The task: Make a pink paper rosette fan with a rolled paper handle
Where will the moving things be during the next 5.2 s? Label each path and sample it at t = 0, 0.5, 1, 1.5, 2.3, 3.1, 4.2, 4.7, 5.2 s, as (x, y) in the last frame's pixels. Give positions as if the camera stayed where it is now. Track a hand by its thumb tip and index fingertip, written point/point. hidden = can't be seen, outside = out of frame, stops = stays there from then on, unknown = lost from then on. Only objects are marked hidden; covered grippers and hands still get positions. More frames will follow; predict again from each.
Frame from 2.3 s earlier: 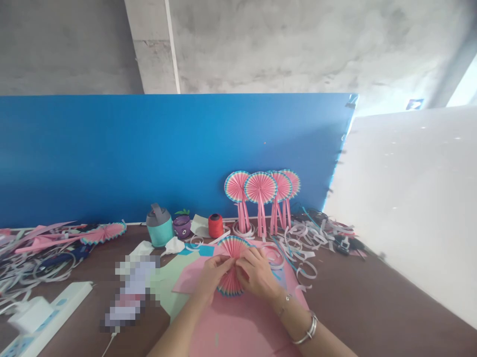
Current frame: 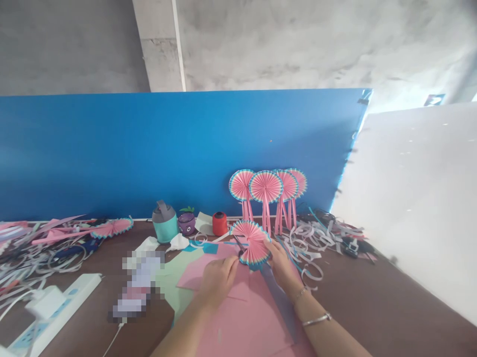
pink paper rosette with blue edge: (250, 244) (250, 247) (248, 254) (246, 249) (244, 250) (245, 250) stops
left hand: (235, 262)/(240, 261) (225, 253)/(228, 256) (224, 249)/(221, 242) (229, 250)/(222, 238) (248, 269)/(248, 258) (248, 268)/(246, 259) (229, 247)/(227, 257) (230, 250)/(225, 256) (228, 251)/(225, 255)
right hand: (264, 241)/(261, 243) (264, 241)/(262, 243) (260, 245)/(260, 250) (261, 242)/(258, 245) (261, 241)/(257, 241) (261, 240)/(258, 241) (264, 239)/(260, 244) (263, 239)/(261, 244) (263, 244)/(264, 234)

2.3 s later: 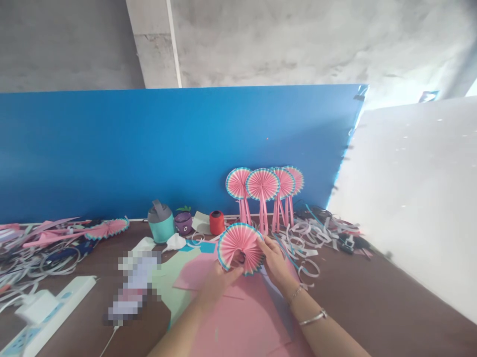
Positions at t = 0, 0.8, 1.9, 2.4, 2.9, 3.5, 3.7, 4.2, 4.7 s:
pink paper rosette with blue edge: (241, 249) (242, 248) (243, 246) (243, 245) (240, 245) (239, 259) (239, 256) stops
left hand: (245, 268)/(245, 256) (245, 266)/(243, 258) (225, 246)/(224, 256) (227, 249)/(222, 255) (225, 250)/(222, 254) (226, 256)/(221, 261) (225, 254)/(221, 259) (224, 256)/(226, 260) (228, 259)/(227, 263)
right hand: (257, 239)/(254, 240) (258, 238)/(255, 239) (260, 237)/(257, 242) (260, 237)/(257, 242) (260, 242)/(261, 232) (242, 259)/(238, 262) (242, 257)/(237, 260) (242, 258)/(236, 258) (240, 260)/(233, 257)

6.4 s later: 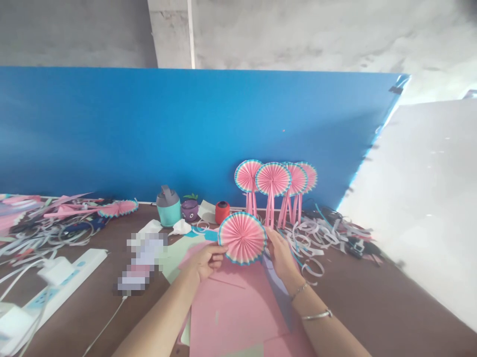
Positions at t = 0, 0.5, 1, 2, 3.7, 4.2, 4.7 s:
pink paper rosette with blue edge: (242, 238) (242, 238) (246, 246) (224, 238) hidden (200, 233) (201, 237)
pink paper sheet: (227, 269) (227, 269) (227, 269) (229, 263) (268, 201) (227, 257) (229, 254)
right hand: (265, 230)/(260, 233) (261, 234)/(261, 240) (262, 233)/(261, 240) (273, 238)/(268, 235) (287, 221)/(284, 218) (263, 268)/(249, 269) unknown

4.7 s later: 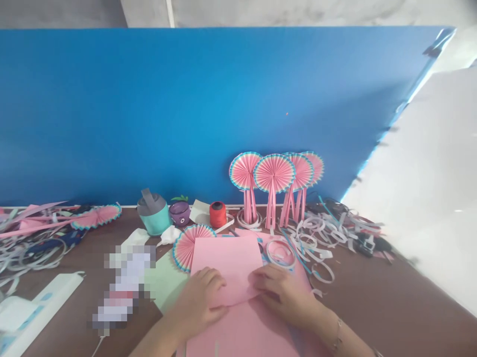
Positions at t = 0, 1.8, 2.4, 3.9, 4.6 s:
pink paper sheet: (227, 270) (228, 269) (235, 264) (234, 262) (235, 260)
left hand: (225, 308)/(225, 294) (214, 302)/(214, 313) (214, 293)/(214, 304) (206, 287)/(207, 296) (216, 300)/(214, 295)

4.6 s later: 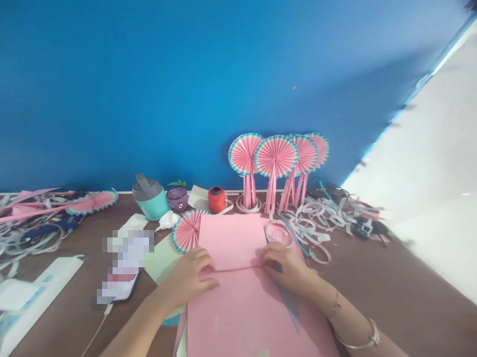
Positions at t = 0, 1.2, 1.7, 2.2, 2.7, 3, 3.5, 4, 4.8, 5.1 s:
left hand: (215, 280)/(213, 275) (209, 270)/(208, 281) (214, 277)/(239, 266) (218, 284)/(235, 273) (208, 297)/(213, 295) (201, 298)/(208, 301) (212, 263)/(212, 267) (222, 272)/(225, 279) (220, 267)/(224, 276) (218, 269)/(223, 274)
right hand: (265, 263)/(266, 268) (267, 260)/(269, 267) (267, 261)/(256, 261) (252, 274)/(246, 274) (267, 279)/(256, 282) (282, 275)/(274, 279) (275, 263)/(272, 269) (260, 263)/(260, 274) (256, 265)/(253, 270) (257, 263)/(250, 265)

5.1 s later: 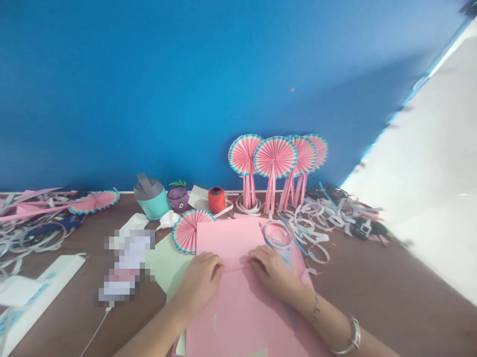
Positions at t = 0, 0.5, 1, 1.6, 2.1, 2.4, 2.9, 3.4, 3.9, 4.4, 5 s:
left hand: (218, 268)/(223, 273) (214, 267)/(219, 273) (218, 281)/(230, 271) (208, 286)/(225, 266) (211, 282)/(223, 277) (208, 282)/(219, 281) (207, 277)/(219, 279) (212, 266)/(222, 268) (212, 285)/(221, 274) (212, 291)/(231, 267) (207, 285)/(220, 270)
right hand: (256, 262)/(250, 264) (259, 260)/(252, 262) (251, 271)/(250, 280) (274, 275)/(261, 274) (261, 264)/(258, 276) (260, 263)/(258, 273) (257, 265)/(252, 271) (258, 262)/(250, 265) (255, 267)/(249, 271) (255, 278)/(242, 269) (276, 276)/(267, 281)

